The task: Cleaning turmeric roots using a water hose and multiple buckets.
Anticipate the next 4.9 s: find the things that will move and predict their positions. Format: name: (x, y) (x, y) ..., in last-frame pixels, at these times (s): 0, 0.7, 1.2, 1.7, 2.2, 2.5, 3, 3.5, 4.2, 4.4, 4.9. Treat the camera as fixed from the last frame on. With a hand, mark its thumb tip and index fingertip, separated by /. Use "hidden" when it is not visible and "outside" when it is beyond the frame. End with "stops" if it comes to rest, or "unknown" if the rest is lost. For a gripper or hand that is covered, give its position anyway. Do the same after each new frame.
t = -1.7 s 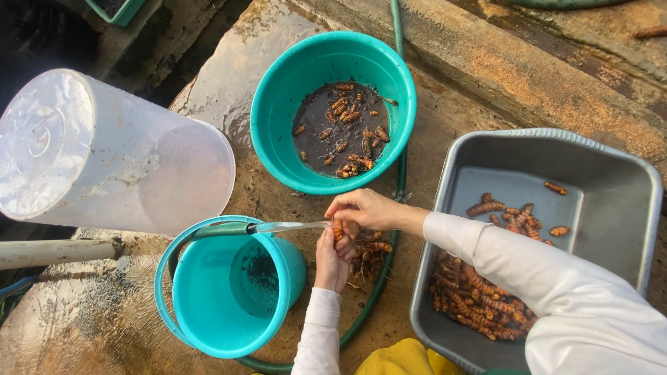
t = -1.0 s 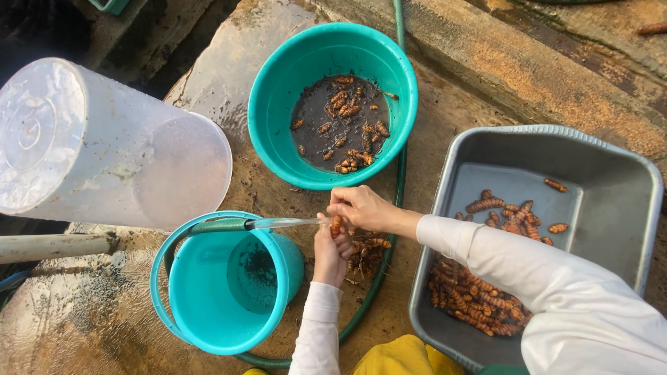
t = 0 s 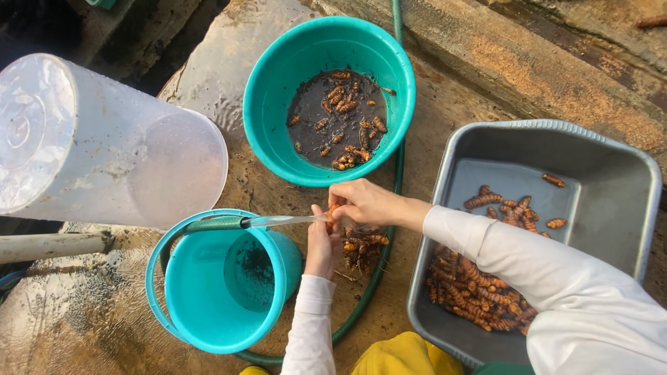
small turmeric root: (294, 121) (294, 121) hidden hidden hidden (336, 237) (328, 234) (329, 230) (340, 221) (339, 219) hidden
left hand: (314, 208)/(333, 227) (347, 223)/(353, 218) (338, 222)/(340, 221) (316, 223)/(319, 216) (311, 233)/(320, 227) (314, 234)/(326, 231) (318, 234)/(328, 232) (321, 230)/(335, 223) (334, 221)/(335, 219) (333, 218)/(340, 217) (344, 214)/(351, 206)
right hand: (336, 216)/(338, 209) (316, 133)/(307, 133) (301, 118)/(295, 113) (343, 225)/(335, 220) (335, 208)/(328, 217) (314, 221)/(330, 240) (313, 229)/(324, 237) (321, 220)/(322, 229) (328, 204)/(329, 207) (333, 213)/(331, 211) (370, 124)/(366, 126)

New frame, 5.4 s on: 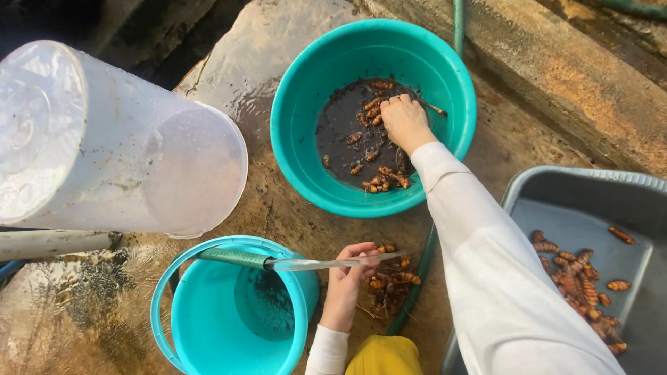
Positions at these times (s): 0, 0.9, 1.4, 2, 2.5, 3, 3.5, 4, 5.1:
plump turmeric root: (384, 118) (379, 177) (363, 257) (361, 259) (359, 253) (368, 258) (359, 256) (360, 251) (367, 254)
left hand: (366, 258)/(371, 247) (354, 258)/(362, 246) (365, 261)/(360, 254) (359, 254)/(361, 254) (347, 258)/(346, 251) (358, 250)/(363, 249) (358, 251)/(367, 261) (342, 253)/(361, 270) (360, 255)/(368, 248)
right hand: (392, 117)/(388, 111) (377, 176)/(369, 167) (362, 246)/(366, 246) (366, 262)/(369, 254) (383, 249)/(366, 235) (371, 257)/(374, 258) (363, 255)/(365, 254) (357, 259)/(357, 262) (369, 264)/(372, 257)

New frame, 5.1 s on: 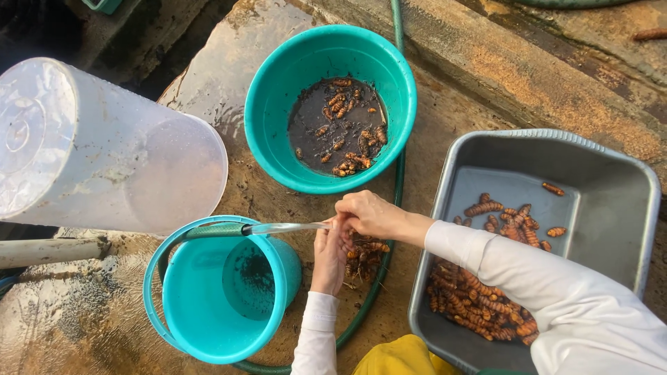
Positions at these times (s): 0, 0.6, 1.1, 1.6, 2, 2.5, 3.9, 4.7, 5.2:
ridged turmeric root: (337, 101) (337, 101) (337, 101) (333, 99) (327, 121) (337, 227) (335, 221) hidden hidden
handful of turmeric roots: hidden hidden hidden hidden hidden (343, 101) (343, 101) (343, 101) (330, 94)
right hand: (344, 228)/(346, 221) (357, 220)/(350, 217) (382, 181)/(379, 181) (342, 105)/(341, 103) (330, 128)/(330, 130) (328, 215)/(344, 230) (319, 225)/(334, 228) (372, 229)/(370, 221) (342, 113)/(334, 108)

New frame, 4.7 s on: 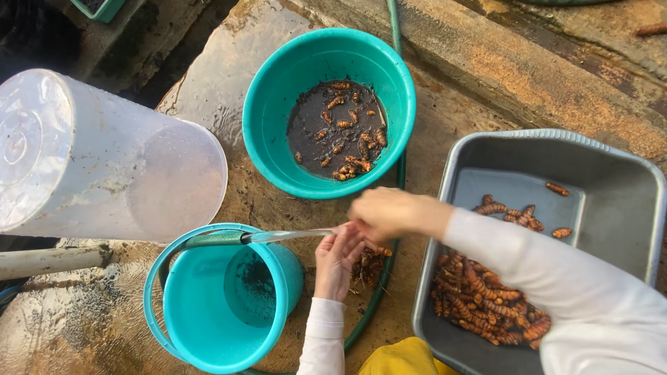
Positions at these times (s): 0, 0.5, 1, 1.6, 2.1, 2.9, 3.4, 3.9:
handful of turmeric roots: (340, 114) (331, 104) (331, 104) (327, 139) (348, 226) (332, 231) (342, 238) (344, 240)
left hand: (343, 229)/(349, 223) (342, 231)/(347, 222) (340, 224)/(345, 221) (328, 225)/(336, 221) (340, 231)/(347, 226) (331, 236)/(330, 225) (328, 235)/(324, 227) (336, 236)/(332, 228)
right hand: (376, 242)/(373, 233) (343, 121)/(335, 117) (335, 104)/(331, 90) (338, 156)/(336, 155) (342, 217)/(345, 216) (337, 223)/(348, 223) (342, 225)/(345, 227) (345, 235)/(352, 235)

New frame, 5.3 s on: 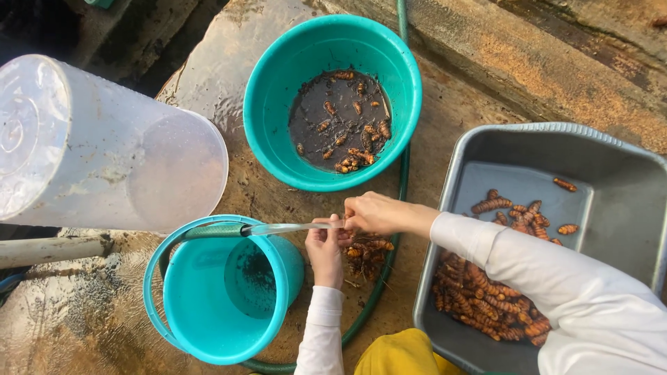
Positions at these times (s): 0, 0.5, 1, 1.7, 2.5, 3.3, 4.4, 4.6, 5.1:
left hand: (333, 217)/(336, 222) (335, 221)/(345, 227) (325, 215)/(346, 237) (339, 217)/(352, 229) (336, 222)/(341, 222) (330, 223)/(342, 234) (330, 222)/(334, 246) (331, 220)/(347, 241) (342, 230)/(352, 238)
right hand: (346, 224)/(353, 219) (351, 236)/(352, 234) (339, 224)/(347, 225) (328, 219)/(340, 223) (342, 217)/(344, 212) (348, 220)/(350, 228) (337, 223)/(350, 224) (336, 211)/(346, 224) (334, 212)/(346, 224)

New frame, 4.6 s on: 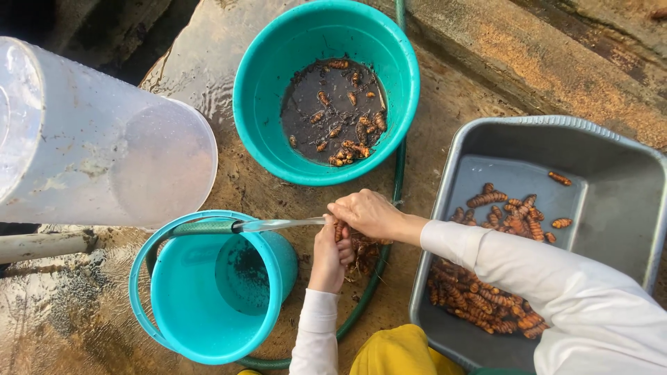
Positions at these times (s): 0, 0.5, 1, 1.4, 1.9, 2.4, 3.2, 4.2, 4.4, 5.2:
handful of turmeric roots: (339, 229) (341, 225) (340, 221) (339, 230) (365, 218) (362, 241) (379, 246) hidden hidden (353, 220)
long muddy turmeric root: (338, 64) (338, 64) (338, 64) (338, 64) (338, 64) (338, 64) (338, 64) (355, 60) (364, 46) (373, 55)
left hand: (325, 214)/(341, 236) (336, 225)/(347, 233) (315, 215)/(328, 229) (337, 214)/(345, 224) (354, 211)/(361, 204) (349, 235)/(357, 221) (353, 254)/(353, 246) (487, 251)/(475, 257) (483, 257)/(474, 263) (360, 226)/(358, 220)
right hand: (330, 206)/(341, 219) (328, 207)/(341, 218) (325, 195)/(332, 227) (325, 220)/(339, 233) (406, 235)/(405, 231) (407, 238)/(407, 236) (414, 250)/(415, 248) (351, 64)/(339, 64) (354, 58)/(348, 45) (367, 64)/(360, 58)

